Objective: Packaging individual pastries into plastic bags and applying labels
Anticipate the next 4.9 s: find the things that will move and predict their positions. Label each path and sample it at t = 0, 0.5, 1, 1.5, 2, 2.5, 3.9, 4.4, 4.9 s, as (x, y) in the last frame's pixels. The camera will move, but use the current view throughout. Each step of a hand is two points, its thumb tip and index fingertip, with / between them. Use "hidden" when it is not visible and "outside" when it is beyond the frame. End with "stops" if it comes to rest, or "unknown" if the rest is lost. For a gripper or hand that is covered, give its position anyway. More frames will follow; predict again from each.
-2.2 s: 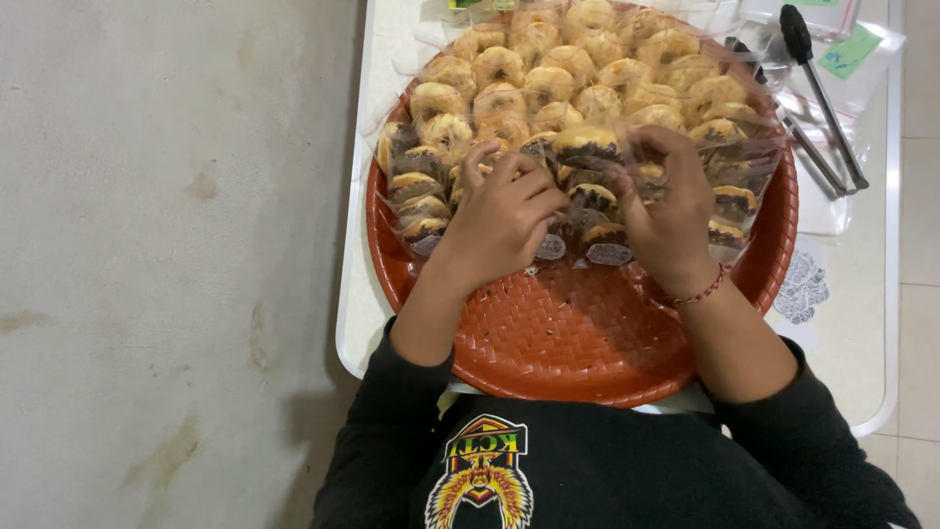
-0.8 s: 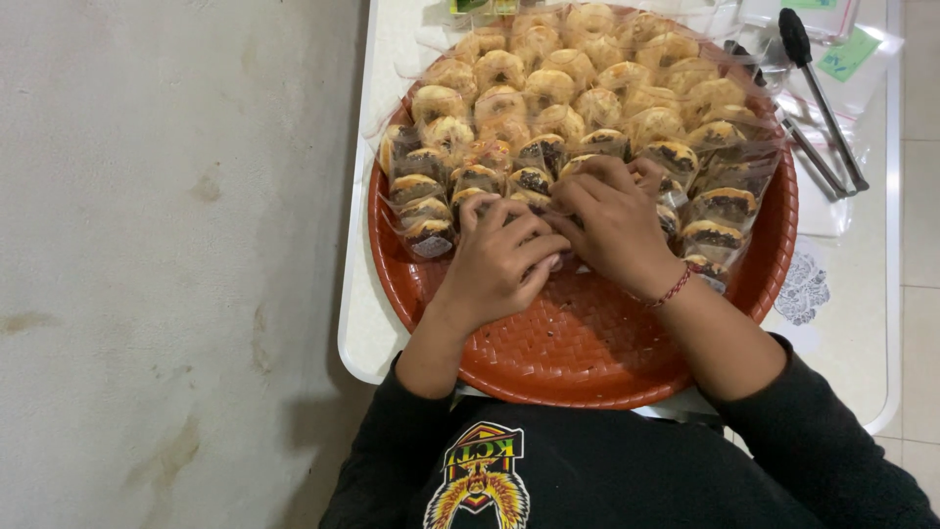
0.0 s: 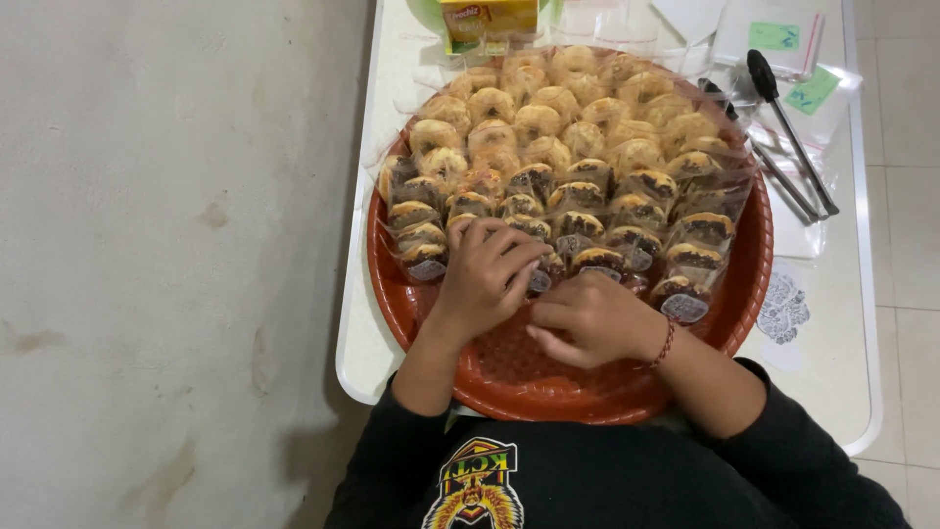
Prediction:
bagged chocolate-topped donut: (543, 267) (543, 259) (544, 248) (543, 249) (534, 253) stops
left hand: (533, 259)/(544, 253) (538, 266)/(548, 259) (535, 262)/(548, 253) (535, 262)/(546, 254) (531, 256)/(548, 228) (582, 327)/(602, 309) (585, 321)/(601, 316) (584, 319)/(597, 315) (584, 312)/(596, 310)
right hand: (534, 335)/(544, 329) (527, 340)/(525, 321) (515, 332)/(520, 305) (514, 338)/(515, 302) (544, 371)/(536, 329) (811, 295)/(821, 288) (770, 276)/(785, 272) (779, 280)/(787, 267) (806, 272)/(817, 271)

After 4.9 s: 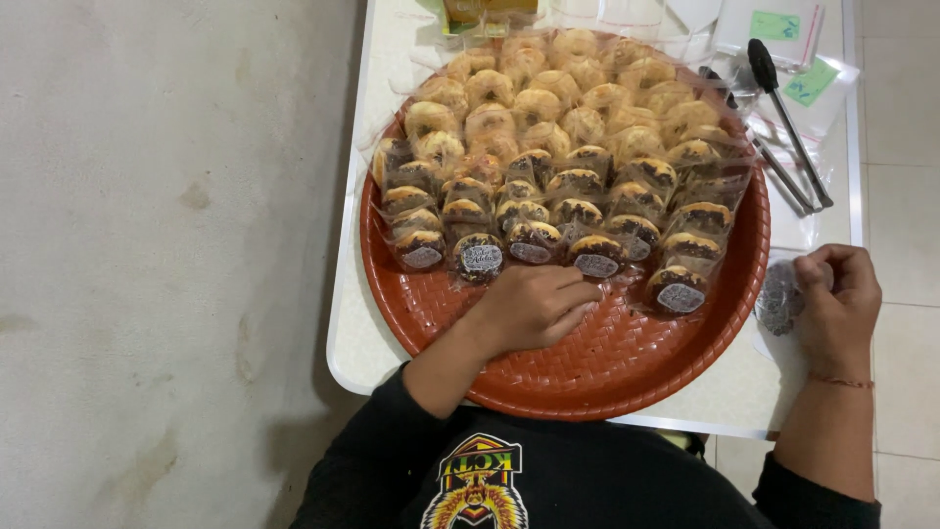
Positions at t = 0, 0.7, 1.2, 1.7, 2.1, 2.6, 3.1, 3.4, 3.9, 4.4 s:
bagged chocolate-topped donut: (466, 213) (466, 213) (481, 203) (522, 210) (537, 241) (568, 246) (576, 256) (573, 272) (571, 268) (567, 263)
white printed label sticker: (820, 273) (843, 260) (850, 266) (875, 282) (669, 263) (614, 250) (630, 236) (636, 224) (631, 234) (617, 256)
left hand: (585, 300)/(597, 297) (463, 189)/(472, 166) (461, 181)/(464, 179) (504, 222)/(502, 215) (541, 264)/(541, 261) (555, 264)/(542, 223) (572, 274)/(567, 222) (573, 291)/(581, 235) (566, 279)/(566, 212) (563, 276)/(552, 190)
right hand: (801, 263)/(812, 262) (855, 256)/(867, 258) (855, 254)/(867, 259) (915, 266)/(902, 275) (682, 250)/(666, 240) (590, 254)/(599, 233) (653, 225)/(632, 213) (647, 219)/(665, 195) (647, 222)/(641, 202) (630, 247)/(633, 236)

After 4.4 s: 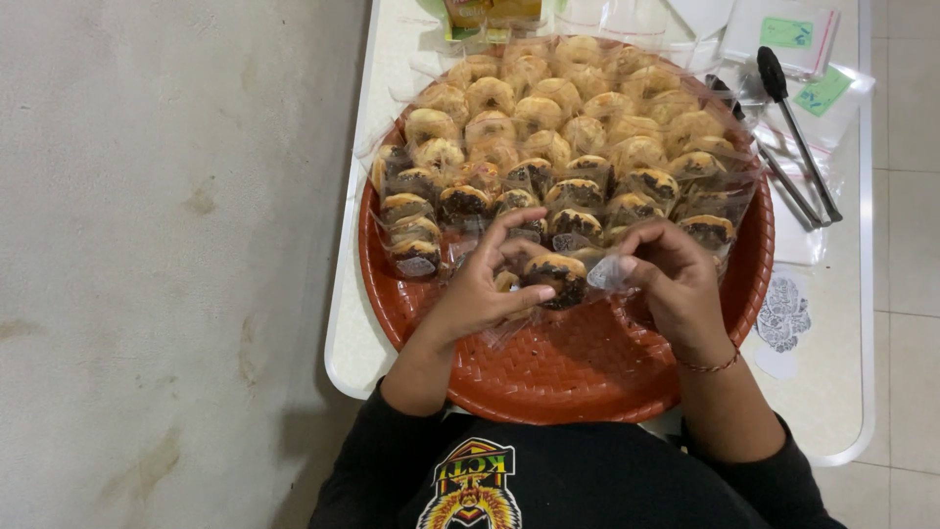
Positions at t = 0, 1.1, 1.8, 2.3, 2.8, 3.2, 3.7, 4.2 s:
bagged chocolate-topped donut: (507, 285) (507, 285) (507, 285) (507, 285) (507, 285) (507, 285) (510, 291) (506, 314)
bagged chocolate-topped donut: (554, 279) (538, 251) (537, 248) (542, 249) (547, 252) (553, 263) (474, 207) (442, 207)
white printed label sticker: (607, 272) (573, 254) (565, 247) (553, 252) (548, 257) (551, 275) (473, 219) (447, 220)
left hand: (549, 292)/(540, 204) (534, 260)/(509, 192) (534, 260)/(504, 191) (539, 266)/(512, 194) (542, 266)/(519, 199) (537, 278)/(522, 241) (462, 228)/(444, 180) (435, 231)/(409, 193)
right hand: (619, 262)/(623, 251) (636, 246)/(608, 237) (624, 254)/(599, 251) (610, 266)/(585, 261) (588, 282)/(574, 269) (603, 277)/(614, 248) (530, 329)/(519, 319) (476, 259)/(476, 238)

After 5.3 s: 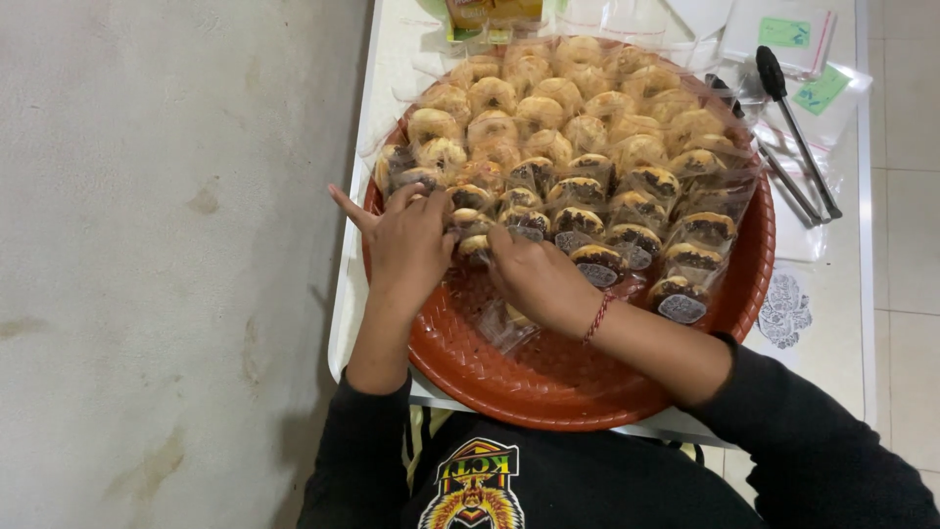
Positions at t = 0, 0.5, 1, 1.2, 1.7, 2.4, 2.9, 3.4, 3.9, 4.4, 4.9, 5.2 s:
bagged chocolate-topped donut: (515, 314) (515, 314) (526, 288) (530, 282) (527, 257) (532, 248) stops
bagged chocolate-topped donut: (679, 300) (679, 300) (679, 300) (679, 300) (679, 300) (679, 300) (679, 300) (681, 289) (670, 281) (662, 287) stops
left hand: (449, 231)/(447, 200) (434, 233)/(438, 189) (499, 282)/(503, 269) (481, 273)/(486, 265) (524, 317)/(535, 298) (530, 302)/(550, 260) (538, 328)/(555, 284) (572, 354)/(607, 307) (577, 332)/(608, 298) (574, 344)/(598, 319) (607, 308)/(623, 296) (610, 299)/(622, 293)
right hand: (494, 272)/(502, 258) (495, 285)/(478, 243) (529, 327)/(516, 316) (536, 312)/(522, 303) (549, 273)/(550, 240) (673, 272)/(682, 245) (699, 338)/(727, 307) (684, 311)/(718, 294) (670, 308)/(704, 280) (702, 312)/(740, 293) (784, 297)/(800, 274) (777, 288)/(785, 277)

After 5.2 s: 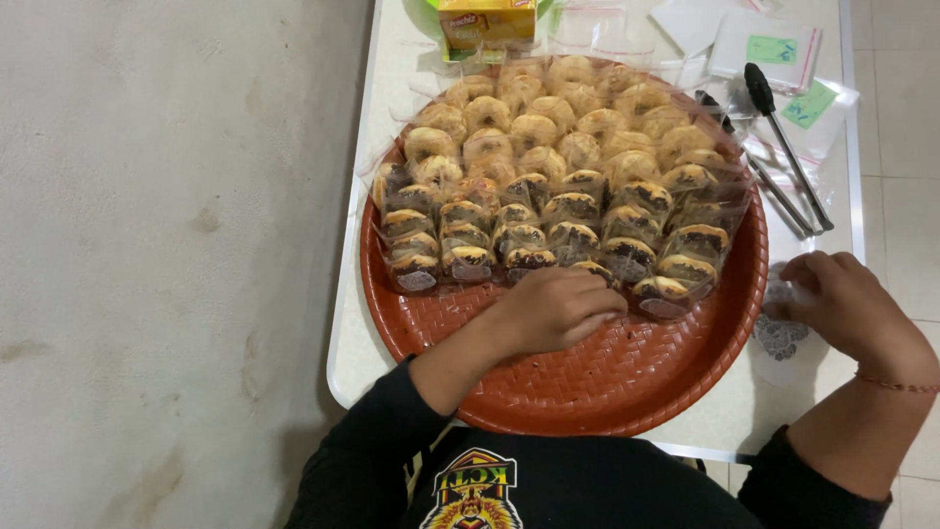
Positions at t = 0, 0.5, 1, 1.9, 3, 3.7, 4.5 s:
bagged chocolate-topped donut: (703, 213) (703, 213) (703, 213) (721, 222) (596, 268) stops
white printed label sticker: (783, 297) hidden hidden hidden hidden (643, 266) (618, 268)
left hand: (610, 313)/(622, 307) (603, 304)/(614, 299) (607, 308)/(617, 303) (599, 299)/(613, 291) (582, 294)/(591, 248) (580, 300)/(600, 251) (579, 299)/(597, 254)
right hand: (777, 300)/(785, 289) (791, 292)/(798, 300) (797, 230)/(794, 209) (765, 211)/(773, 210) (737, 252)/(701, 227) (661, 262)/(664, 247) (634, 273)/(634, 252)

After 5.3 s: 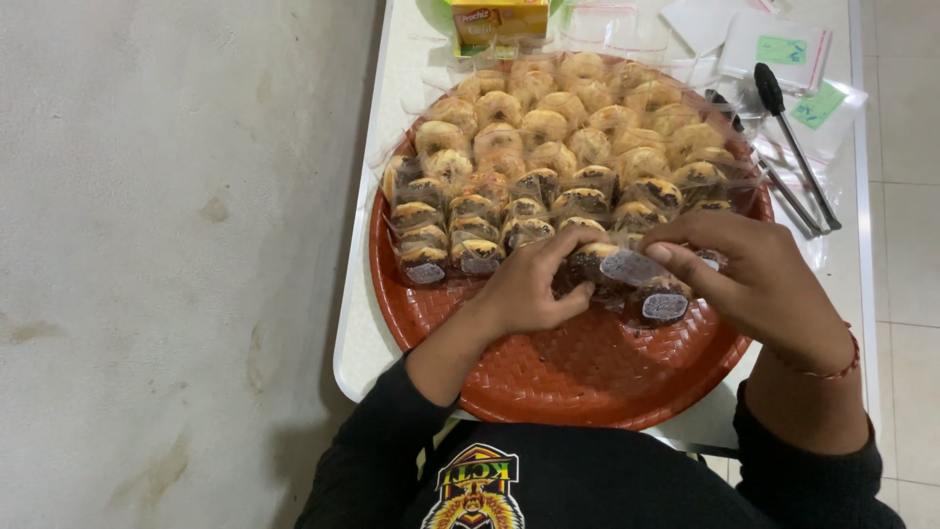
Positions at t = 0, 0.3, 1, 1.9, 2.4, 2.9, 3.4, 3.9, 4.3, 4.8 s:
bagged chocolate-topped donut: (599, 266) (600, 262) (603, 260) (601, 261) (601, 261) (603, 266) (603, 265) (604, 267) (610, 268) (728, 234)
white printed label sticker: (629, 267) (628, 264) (619, 264) (613, 273) (613, 276) (616, 283) (616, 278) (613, 286) (617, 288) (728, 250)
left hand: (590, 289)/(605, 240) (594, 288)/(600, 239) (592, 283)/(595, 238) (593, 283)/(598, 237) (595, 286)/(599, 235) (595, 276)/(603, 247) (594, 275)/(598, 247) (598, 281)/(604, 246) (603, 288)/(607, 248) (621, 282)/(616, 244)
right hand: (654, 256)/(641, 247) (659, 250)/(645, 245) (652, 266)/(643, 244) (644, 283)/(632, 264) (642, 287)/(630, 270) (649, 280)/(630, 270) (640, 295)/(630, 274) (648, 293)/(628, 281) (642, 309)/(637, 203) (742, 258)/(744, 177)

